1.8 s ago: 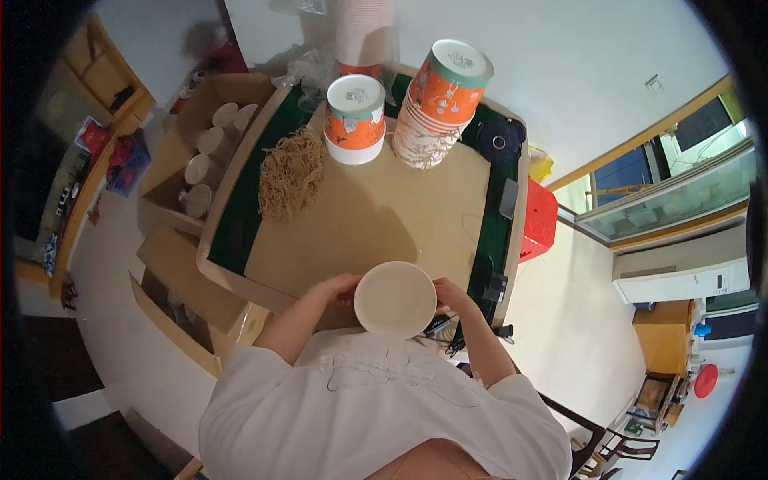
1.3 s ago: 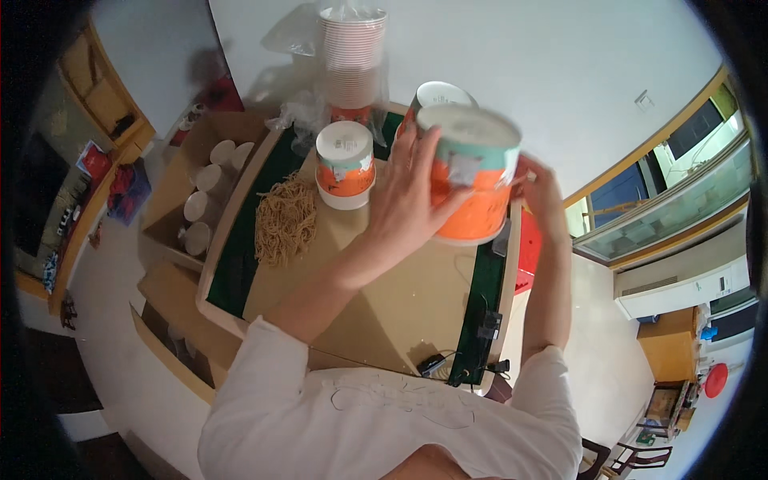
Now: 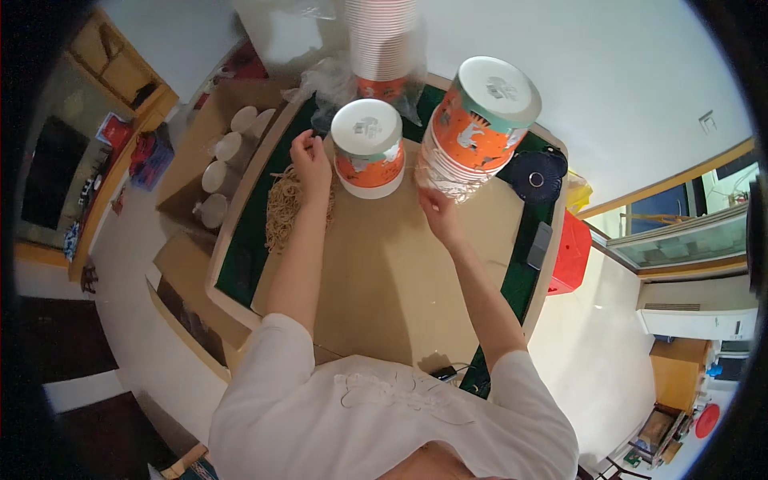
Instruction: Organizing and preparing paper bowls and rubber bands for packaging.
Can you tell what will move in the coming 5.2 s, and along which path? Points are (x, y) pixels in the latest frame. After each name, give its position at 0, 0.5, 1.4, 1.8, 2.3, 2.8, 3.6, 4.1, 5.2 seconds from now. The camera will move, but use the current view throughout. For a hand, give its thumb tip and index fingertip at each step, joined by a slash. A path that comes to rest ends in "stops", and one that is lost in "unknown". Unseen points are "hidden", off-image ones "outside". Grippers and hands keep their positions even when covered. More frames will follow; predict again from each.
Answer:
short stack of orange paper buckets: (368, 149) (377, 151) (400, 308) (418, 348) (419, 370) (454, 367) (396, 176) stops
orange paper bucket, white inside: hidden hidden hidden hidden hidden (397, 350) (397, 350) (405, 346) (496, 354)
left hand: (319, 138)/(314, 132) (339, 142)/(346, 148) (349, 277)/(360, 268) (357, 285)/(364, 278) (375, 300)/(386, 289) (368, 295)/(380, 286) (400, 309)/(396, 301) (390, 304)/(386, 299) (375, 298)/(372, 285)
right hand: (426, 198)/(425, 189) (416, 151)/(411, 153) (442, 294)/(444, 287) (468, 322)/(473, 312) (465, 339)/(472, 337) (559, 331)/(548, 324) (442, 186)/(442, 187) (446, 325)/(455, 324) (559, 321)/(562, 321)

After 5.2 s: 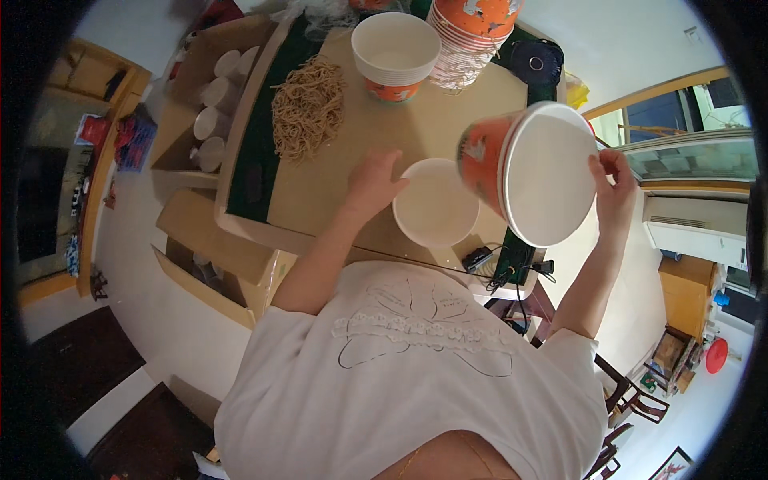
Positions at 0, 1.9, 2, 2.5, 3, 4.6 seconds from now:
orange paper bucket, white inside: (546, 174) (415, 125) stops
left hand: (401, 170)/(395, 158) (337, 57)/(335, 59) (354, 48)/(338, 44) (358, 47)/(349, 33) (356, 45)/(349, 32) (201, 198)/(196, 193)
right hand: (591, 157)/(592, 159) (464, 111)/(466, 105) (454, 107)/(455, 93) (393, 95)/(380, 65) (398, 92)/(387, 64) (552, 200)/(546, 210)

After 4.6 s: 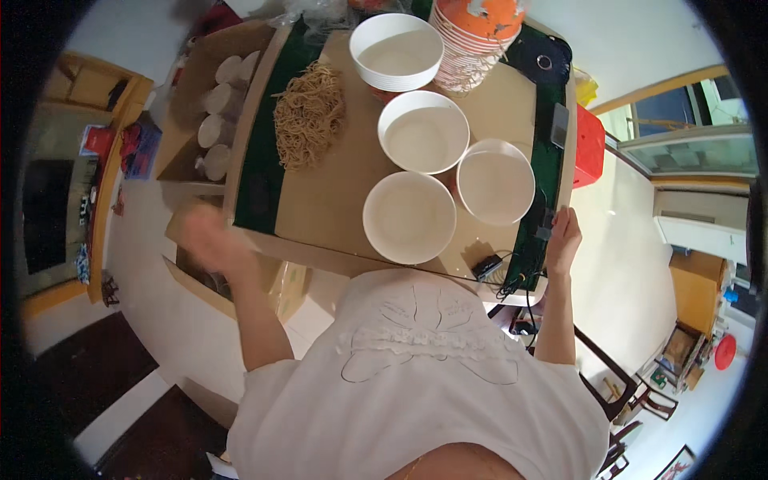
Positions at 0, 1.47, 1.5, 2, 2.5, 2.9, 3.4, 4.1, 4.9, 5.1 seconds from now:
left hand: (207, 216)/(202, 211) (338, 48)/outside (337, 49)/(333, 0) (344, 50)/(334, 16) (329, 50)/(329, 54) (303, 170)/(304, 174) (321, 175)/(319, 174) (307, 111)/(303, 111) (329, 145)/(328, 142) (342, 149)/(339, 145)
right hand: (565, 209)/(558, 218) (443, 50)/(443, 43) (448, 47)/(444, 44) (490, 61)/(490, 49) (580, 153)/(564, 162) (557, 211)/(558, 205) (523, 241)/(526, 231) (511, 251)/(512, 242) (471, 205)/(468, 199) (450, 187)/(454, 169)

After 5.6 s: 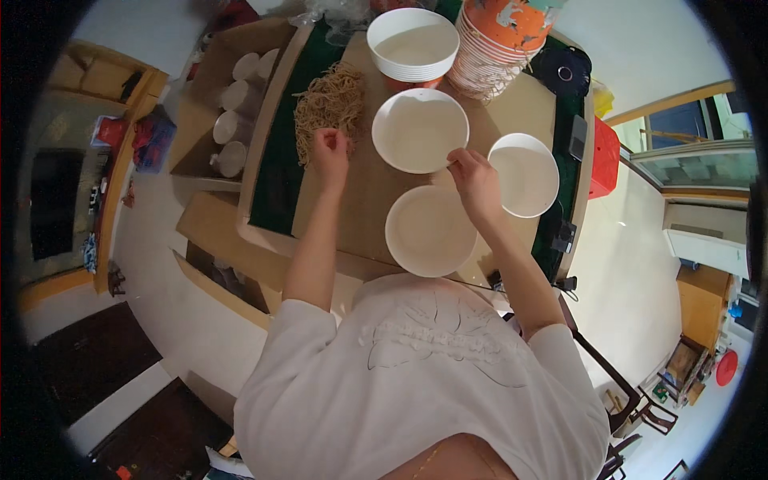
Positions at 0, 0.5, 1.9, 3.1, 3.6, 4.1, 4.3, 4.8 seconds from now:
orange paper bucket, white inside: (420, 131) (549, 128) (570, 150) (562, 140) (557, 135) (560, 135) (557, 135) (556, 127)
left hand: (341, 134)/(339, 134) (316, 148)/(316, 146) (328, 145)/(320, 137) (460, 167)/(497, 39) (454, 163)/(483, 34) (452, 159)/(479, 34) (456, 161)/(486, 38) (457, 154)/(479, 34)
right hand: (455, 170)/(454, 157) (573, 246)/(592, 239) (570, 259)/(590, 256) (504, 95)/(523, 13) (497, 95)/(486, 14) (506, 90)/(521, 12) (508, 87)/(526, 7) (508, 76)/(491, 4)

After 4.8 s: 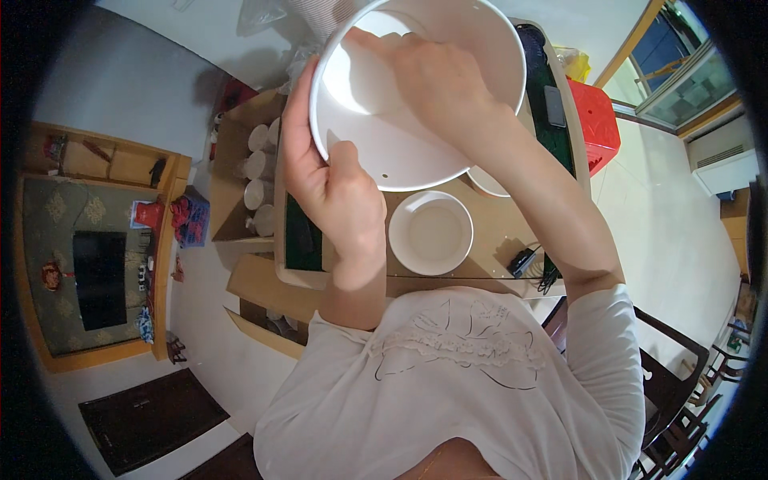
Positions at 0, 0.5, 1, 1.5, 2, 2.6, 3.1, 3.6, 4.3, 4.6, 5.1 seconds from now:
orange paper bucket, white inside: (431, 233) (431, 233) (431, 233) (431, 233) (431, 233) (431, 233) (431, 233) (431, 233) (431, 233) (431, 233) (491, 184)
orange paper bucket, white inside: (487, 181) (487, 181) (487, 181) (487, 181) (487, 181) (487, 181) (487, 181) (487, 181) (487, 181) (487, 181) (509, 134)
orange paper bucket, white inside: (418, 90) (420, 86) (421, 86) (422, 86) (395, 77) (336, 73) (355, 50) (328, 40) (417, 69) (274, 81) (142, 194)
right hand: (400, 75)/(356, 33) (403, 79)/(378, 20) (403, 73)/(372, 19) (399, 74)/(365, 28) (403, 150)/(401, 133) (513, 234)/(496, 227) (401, 105)/(392, 82) (418, 189)/(419, 173) (707, 85)/(655, 2) (529, 138)/(533, 107) (505, 161)/(501, 158)

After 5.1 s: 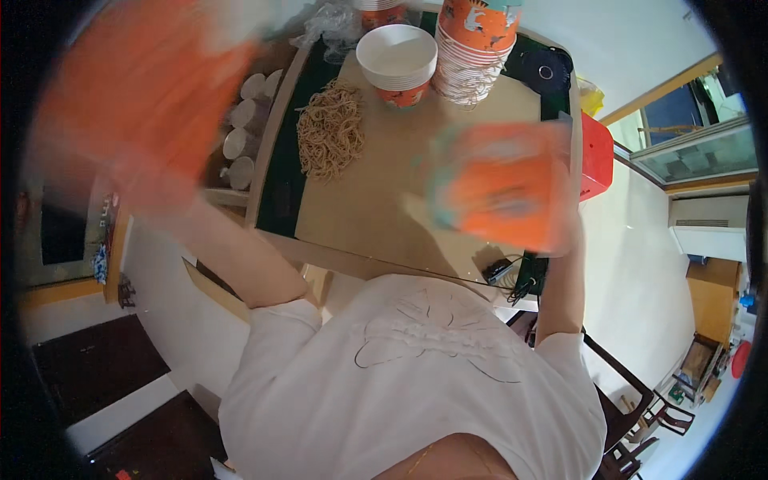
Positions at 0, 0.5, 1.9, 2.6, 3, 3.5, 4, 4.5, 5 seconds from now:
short stack of orange paper buckets: (397, 67) (397, 67) (356, 29) (382, 44) (401, 67) stops
orange paper bucket, white inside: (498, 192) (597, 197) (440, 219) stops
orange paper bucket, white inside: (528, 150) (682, 272) (498, 184) stops
orange paper bucket, white inside: (138, 102) (268, 153) (415, 140) stops
left hand: (161, 142)/(126, 122) (330, 122)/(325, 80) (347, 51)/(342, 48) (352, 75)/(365, 65) (380, 103)/(393, 100) (388, 105)/(391, 105) (372, 148)/(371, 145) (286, 116)/(288, 113) (400, 251)/(399, 248)
right hand: (512, 173)/(508, 168) (591, 215)/(583, 197) (471, 113)/(472, 96) (411, 49)/(402, 29) (422, 75)/(412, 57) (425, 78)/(414, 63) (484, 128)/(477, 113) (520, 204)/(513, 192) (402, 268)/(410, 207)

